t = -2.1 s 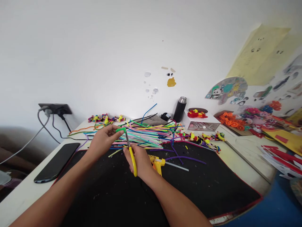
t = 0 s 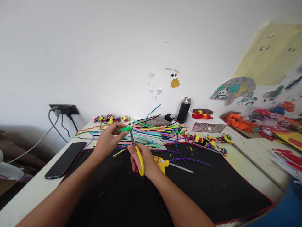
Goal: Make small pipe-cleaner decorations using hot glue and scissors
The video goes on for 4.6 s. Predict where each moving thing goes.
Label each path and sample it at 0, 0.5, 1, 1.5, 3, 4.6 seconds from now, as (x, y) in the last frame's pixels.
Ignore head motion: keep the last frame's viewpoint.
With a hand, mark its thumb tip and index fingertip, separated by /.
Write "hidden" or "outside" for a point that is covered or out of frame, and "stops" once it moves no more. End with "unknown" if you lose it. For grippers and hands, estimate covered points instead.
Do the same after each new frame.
small green pipe-cleaner piece: (126, 129) (126, 129) (125, 127) (124, 126) (119, 134) (105, 159)
left hand: (128, 131)/(125, 128) (128, 132)/(125, 128) (129, 130)/(125, 127) (126, 126)/(124, 127) (123, 137)/(120, 137) (82, 154)/(71, 153)
right hand: (128, 144)/(130, 154) (128, 144)/(131, 152) (129, 144)/(130, 152) (132, 141)/(126, 148) (134, 141)/(130, 147) (126, 149)/(127, 154)

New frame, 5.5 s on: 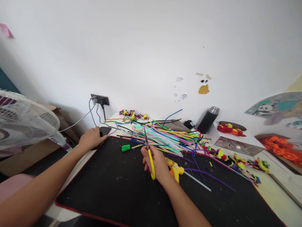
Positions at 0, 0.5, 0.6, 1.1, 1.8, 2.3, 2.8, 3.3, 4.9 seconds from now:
red and yellow handled scissors: (149, 152) (148, 153) (148, 153) (149, 152) (149, 152) (157, 147) (160, 144) (161, 144) (163, 145)
small green pipe-cleaner piece: (126, 148) (126, 148) (126, 148) (126, 148) (126, 144) (146, 129) (150, 132) (149, 131) (156, 144)
left hand: (108, 134)/(100, 131) (91, 135)/(91, 141) (92, 134)/(92, 140) (117, 136)/(117, 135) (130, 146)/(130, 146) (151, 133)/(148, 132) (155, 137)/(153, 135) (154, 136)/(151, 135) (154, 147)/(153, 142)
right hand: (142, 149)/(141, 151) (141, 150)/(141, 152) (140, 150)/(140, 152) (141, 149)/(141, 151) (142, 149)/(142, 151) (152, 139)/(149, 145) (156, 137)/(154, 144) (156, 137)/(155, 145) (157, 139)/(156, 141)

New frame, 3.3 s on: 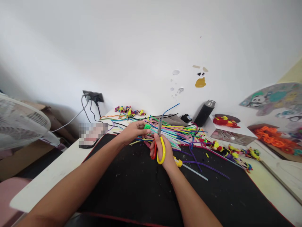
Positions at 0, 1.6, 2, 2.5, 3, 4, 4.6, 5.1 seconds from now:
red and yellow handled scissors: (159, 139) (161, 139) (160, 139) (159, 140) (159, 140) (159, 140) (158, 141) (147, 147)
small green pipe-cleaner piece: (147, 127) (155, 139) (152, 137) (151, 139) (150, 138) (149, 138) (148, 140) (130, 121)
left hand: (152, 132)/(149, 130) (153, 143)/(152, 137) (150, 139)/(148, 136) (150, 138)/(148, 139) (148, 136)/(148, 138) (147, 136)/(146, 139) (148, 139)/(147, 140) (130, 122)/(131, 122)
right hand: (155, 132)/(153, 140) (155, 134)/(155, 136) (156, 133)/(153, 138) (152, 135)/(153, 138) (153, 135)/(153, 138) (153, 135)/(152, 139) (151, 136)/(151, 140) (139, 143)/(140, 147)

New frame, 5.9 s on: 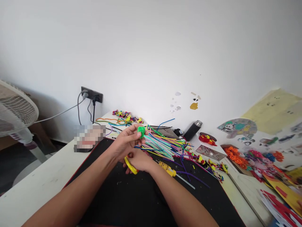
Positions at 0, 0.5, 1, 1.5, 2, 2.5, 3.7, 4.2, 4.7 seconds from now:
red and yellow handled scissors: (129, 164) (121, 172) (118, 168) stops
small green pipe-cleaner piece: (141, 131) (147, 136) (145, 134) (149, 142) (153, 147) stops
left hand: (143, 134)/(143, 130) (148, 139)/(148, 136) (147, 136)/(144, 134) (152, 144)/(149, 143) (157, 150)/(152, 147) (159, 152)/(154, 148) (158, 150)/(152, 148) stops
right hand: (119, 162)/(121, 163) (118, 166)/(121, 160) (134, 151)/(134, 156) (155, 145)/(151, 149) (156, 145)/(152, 147) (155, 145)/(153, 147) stops

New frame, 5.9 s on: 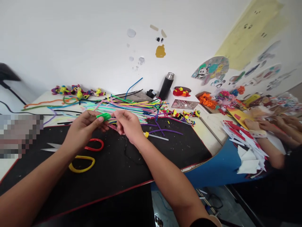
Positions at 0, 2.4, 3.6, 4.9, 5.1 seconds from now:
small green pipe-cleaner piece: (104, 117) (112, 125) (105, 120) (109, 121) (110, 123)
left hand: (108, 118)/(102, 119) (114, 127)/(108, 128) (108, 122)/(104, 123) (109, 121)/(107, 124) (109, 121)/(110, 123)
right hand: (114, 109)/(112, 117) (144, 167)/(141, 162) (102, 166)/(102, 165) (114, 117)/(113, 121) (114, 118)/(114, 123)

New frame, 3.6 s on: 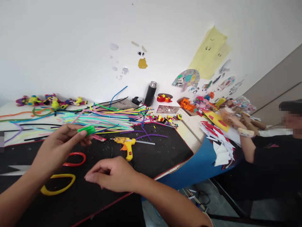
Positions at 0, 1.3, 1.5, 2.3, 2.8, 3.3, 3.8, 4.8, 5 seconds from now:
small green pipe-cleaner piece: (87, 131) (92, 131) stops
left hand: (90, 132)/(86, 133) (92, 131)/(90, 134) (92, 131)/(93, 133) (93, 131)/(93, 131) (91, 130)/(91, 131) (94, 132)/(94, 132) (96, 134)/(94, 135) (94, 132)/(93, 132) (93, 131)/(93, 132)
right hand: (85, 180)/(85, 179) (98, 126)/(97, 130) (97, 127)/(98, 133) (96, 127)/(99, 133) (97, 125)/(97, 132) (95, 127)/(98, 134) stops

